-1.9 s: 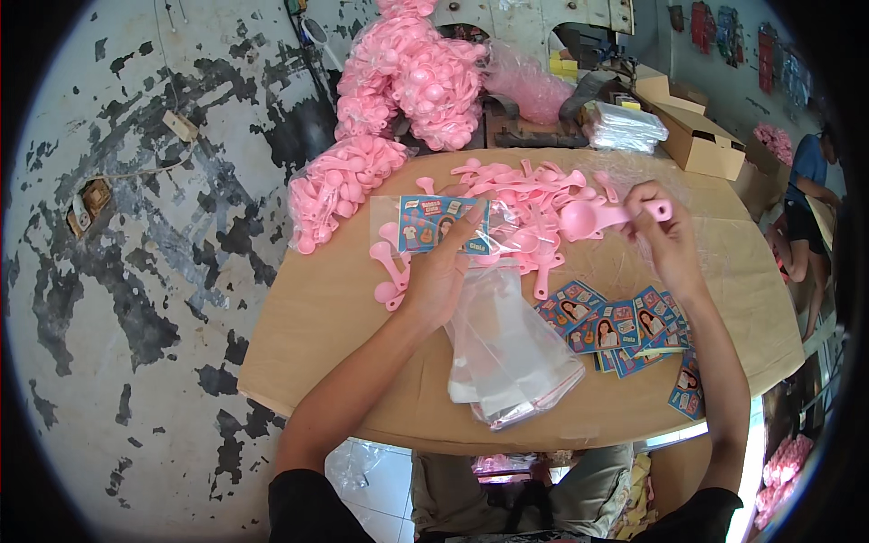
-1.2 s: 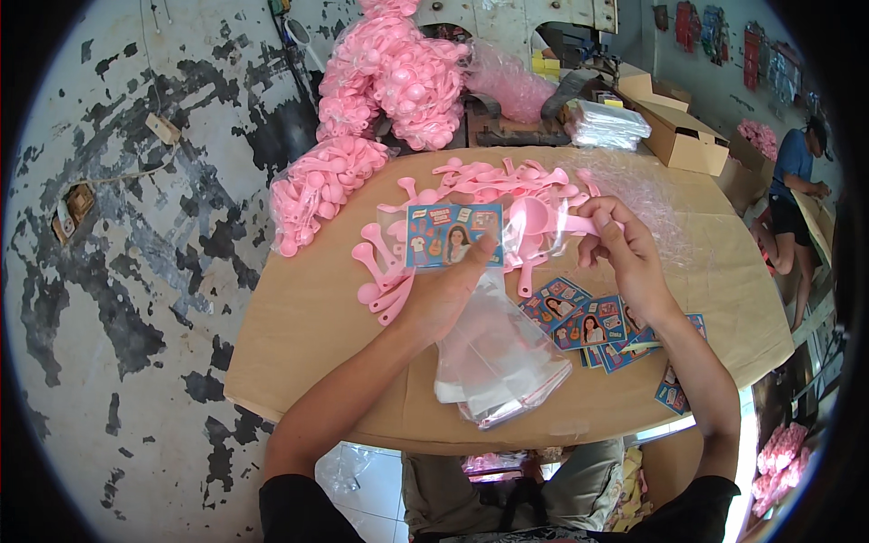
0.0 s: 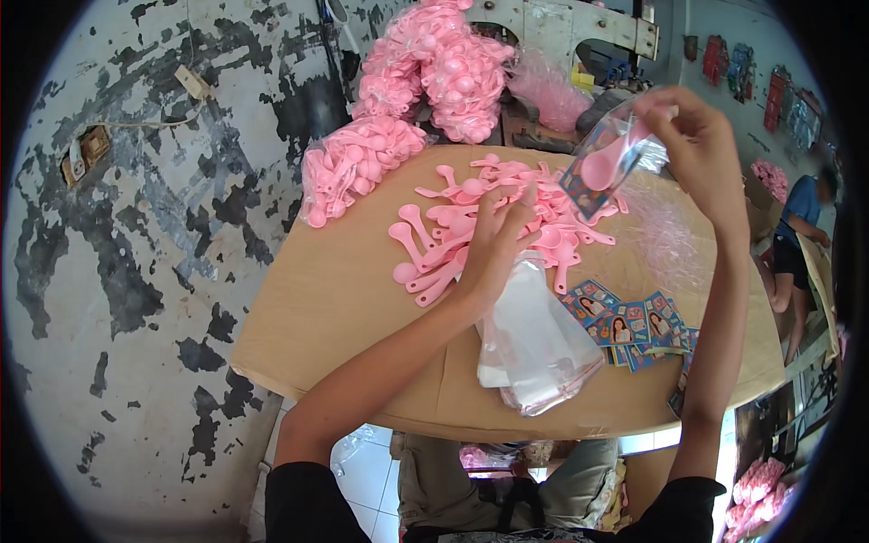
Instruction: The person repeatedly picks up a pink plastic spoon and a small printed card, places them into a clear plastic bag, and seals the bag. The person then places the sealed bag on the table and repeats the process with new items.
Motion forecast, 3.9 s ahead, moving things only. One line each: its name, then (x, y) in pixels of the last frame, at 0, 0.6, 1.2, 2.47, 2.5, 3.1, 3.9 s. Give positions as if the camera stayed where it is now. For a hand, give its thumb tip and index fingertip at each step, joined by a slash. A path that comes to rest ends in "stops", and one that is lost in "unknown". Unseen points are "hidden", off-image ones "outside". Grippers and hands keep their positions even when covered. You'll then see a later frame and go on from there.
pink plastic spoon: (614, 153) (603, 179) (591, 206) (545, 194) (550, 192) (598, 154) (607, 135)
clear plastic bag with printed card: (604, 163) (561, 236) (585, 247) (528, 231) (533, 230) (602, 192) (614, 187)
left hand: (524, 193)/(520, 187) (576, 277)/(568, 244) (578, 187)/(593, 187) (546, 174)/(547, 155) (550, 169)/(551, 148) (600, 112)/(609, 124) (606, 105)/(610, 106)
right hand: (641, 111)/(638, 112) (569, 139)/(569, 133) (598, 162)/(598, 158) (567, 157)/(574, 150) (571, 147)/(578, 144) (666, 155)/(660, 145) (625, 138)/(614, 130)

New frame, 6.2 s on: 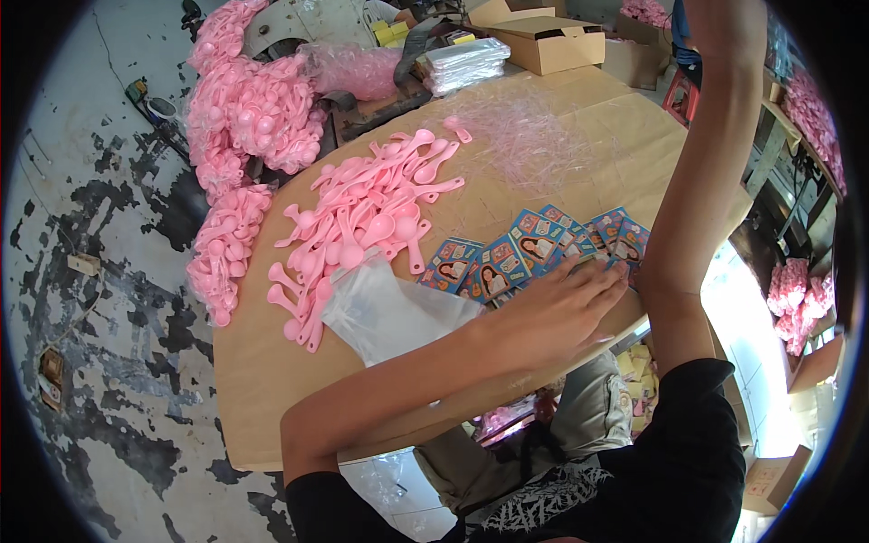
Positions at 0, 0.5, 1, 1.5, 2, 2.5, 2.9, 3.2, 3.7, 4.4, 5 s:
stack of blue printed cards: (500, 263) (500, 263) (500, 263) (513, 262) (508, 266) (521, 265) (533, 255) (539, 252) (539, 257) (532, 254) (525, 259)
small bunch of blue printed cards: (619, 238) (617, 242) (617, 244) (624, 275) stops
left hand: (607, 337)/(621, 280) (601, 337)/(611, 280) (605, 314)/(612, 268) (485, 313)/(440, 232) (469, 306)/(465, 237) (503, 331)/(514, 244) (541, 297)/(532, 232) (535, 281)/(523, 228) (527, 292)/(549, 235) (518, 290)/(526, 227) (493, 307)/(520, 240)

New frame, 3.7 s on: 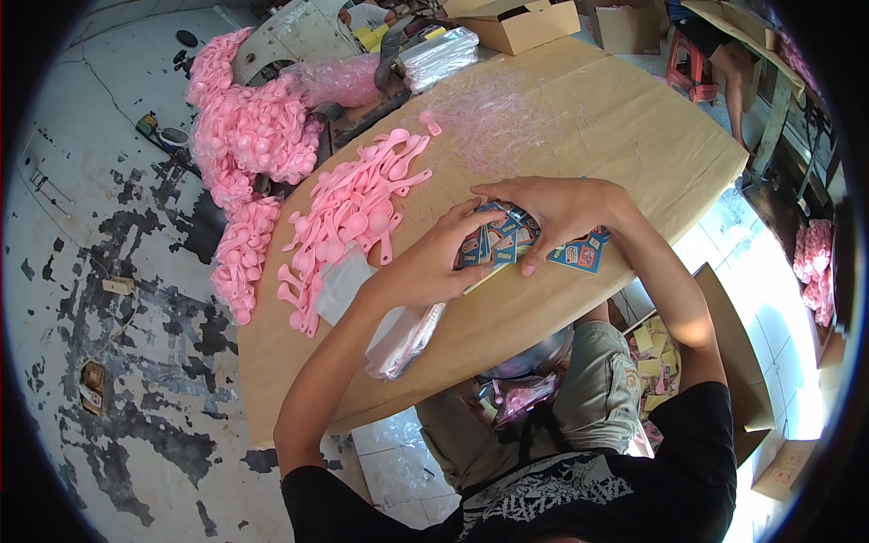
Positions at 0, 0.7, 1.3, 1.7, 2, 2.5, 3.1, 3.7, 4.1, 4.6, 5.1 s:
stack of blue printed cards: (493, 238) (483, 236) (480, 242) (482, 245) (482, 247) (472, 244) (474, 246) (473, 242) (488, 237) (508, 236) (506, 238)
left hand: (487, 272)/(504, 215) (471, 271)/(479, 211) (452, 289)/(476, 224) (455, 296)/(482, 224) (443, 295)/(479, 226) (445, 285)/(470, 228) (442, 287)/(472, 231) (421, 260)/(437, 212) (492, 245)/(508, 194) (500, 273)/(497, 208) (499, 275)/(503, 206)
right hand: (529, 272)/(478, 190) (527, 269)/(491, 209) (529, 264)/(493, 204) (523, 266)/(478, 199) (527, 267)/(483, 209) (514, 275)/(474, 207) (520, 276)/(473, 215) (525, 266)/(484, 225) (523, 272)/(493, 207) (545, 265)/(511, 203) (528, 264)/(488, 190)

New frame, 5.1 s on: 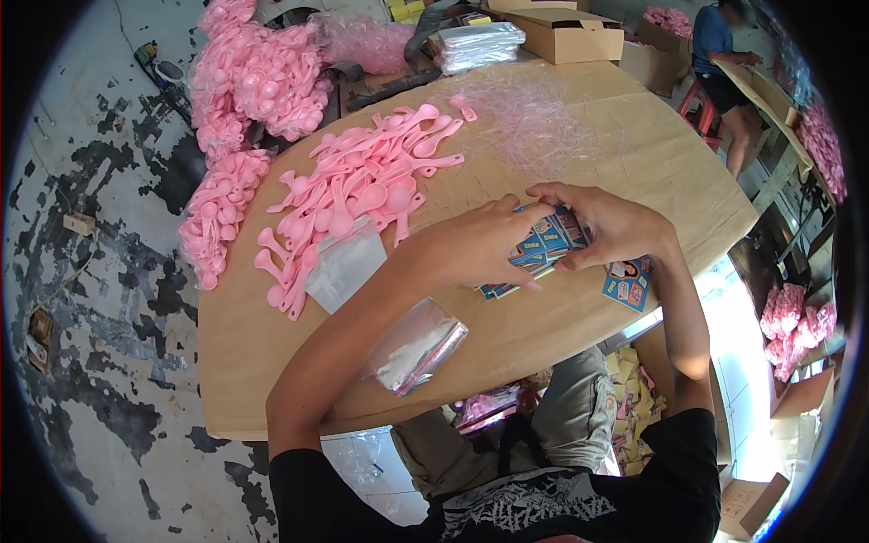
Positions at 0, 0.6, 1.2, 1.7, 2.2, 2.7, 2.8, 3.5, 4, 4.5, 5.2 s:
stack of blue printed cards: (543, 244) (545, 245) (547, 246) (551, 247) (559, 245) (567, 244) (569, 242) (570, 248) (552, 248) (527, 253) (530, 248)
small bunch of blue printed cards: (627, 280) (623, 250) (636, 254) (619, 243) (621, 236) (631, 234) (630, 232) (630, 231) (601, 215) (545, 192) (612, 265)
left hand: (531, 281)/(544, 210) (517, 273)/(545, 217) (519, 272)/(549, 215) (524, 281)/(549, 219) (534, 276)/(552, 214) (539, 273)/(555, 213) (539, 271)/(555, 214) (544, 271)/(553, 225) (534, 294)/(532, 195) (514, 281)/(513, 169) (522, 273)/(528, 220)
right hand: (562, 275)/(531, 190) (623, 283)/(644, 209) (653, 267)/(611, 211) (614, 280)/(633, 213) (617, 261)/(626, 218) (632, 252)/(646, 213) (630, 255)/(641, 223) (636, 260)/(638, 229) (612, 246)/(601, 205) (549, 222)/(533, 164) (617, 266)/(618, 231)

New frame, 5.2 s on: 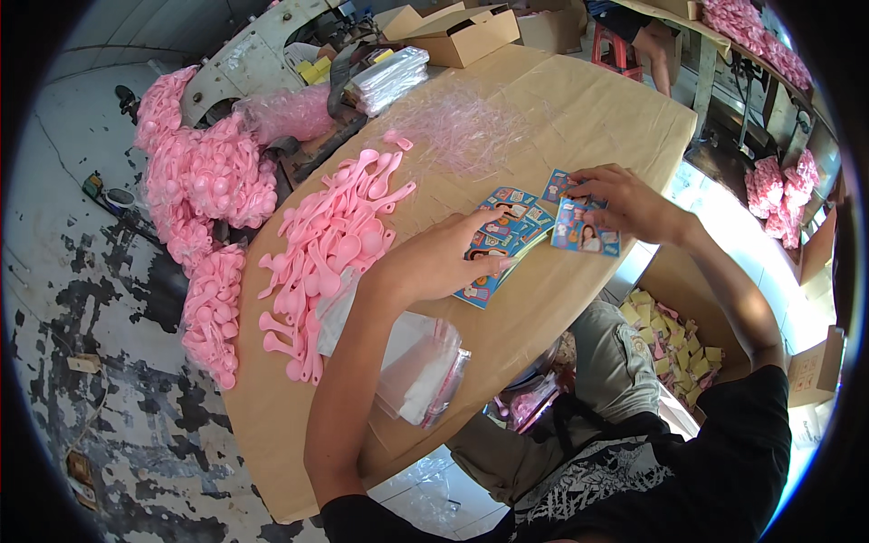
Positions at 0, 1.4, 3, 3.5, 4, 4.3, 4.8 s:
stack of blue printed cards: (502, 238) (501, 238) (501, 261) (512, 273) (519, 280) (518, 280) (526, 276)
left hand: (504, 262)/(492, 214) (511, 260)/(497, 223) (467, 291)/(466, 233) (505, 292)/(483, 261) (515, 304)/(497, 267) (521, 304)/(513, 254) (517, 300)/(480, 245)
right hand: (587, 220)/(575, 189) (604, 250)/(601, 201) (498, 262)/(487, 240) (508, 282)/(493, 256) (515, 289)/(504, 265) (516, 287)/(503, 264) (526, 290)/(504, 247)

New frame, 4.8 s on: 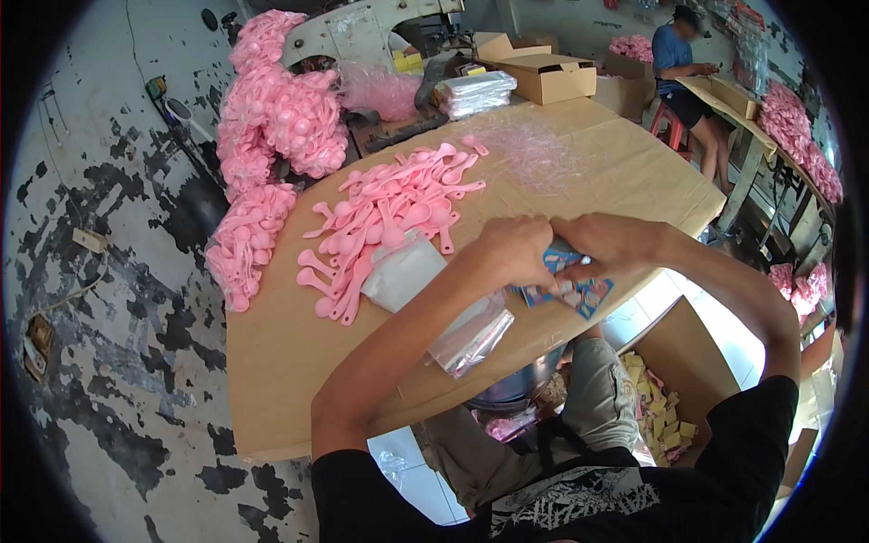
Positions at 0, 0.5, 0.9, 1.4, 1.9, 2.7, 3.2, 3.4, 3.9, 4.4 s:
stack of blue printed cards: (566, 276) (525, 244) (508, 213) (500, 225) (507, 219) (517, 218) (522, 224) (536, 218) (533, 221) (544, 232)
left hand: (555, 293)/(534, 243) (497, 266)/(482, 208) (490, 255)/(462, 203) (478, 250)/(456, 202) (498, 244)/(463, 190) (517, 248)/(493, 176) (518, 245)/(514, 202) (523, 241)/(516, 206) (526, 243)/(515, 209) (539, 244)/(527, 234)
right hand: (566, 284)/(555, 248) (542, 260)/(534, 227) (543, 229)/(528, 198) (528, 240)/(514, 203) (518, 218)/(510, 187) (522, 243)/(502, 175) (534, 253)/(507, 175) (558, 243)/(533, 169) (553, 237)/(537, 200) (564, 235)/(543, 220)

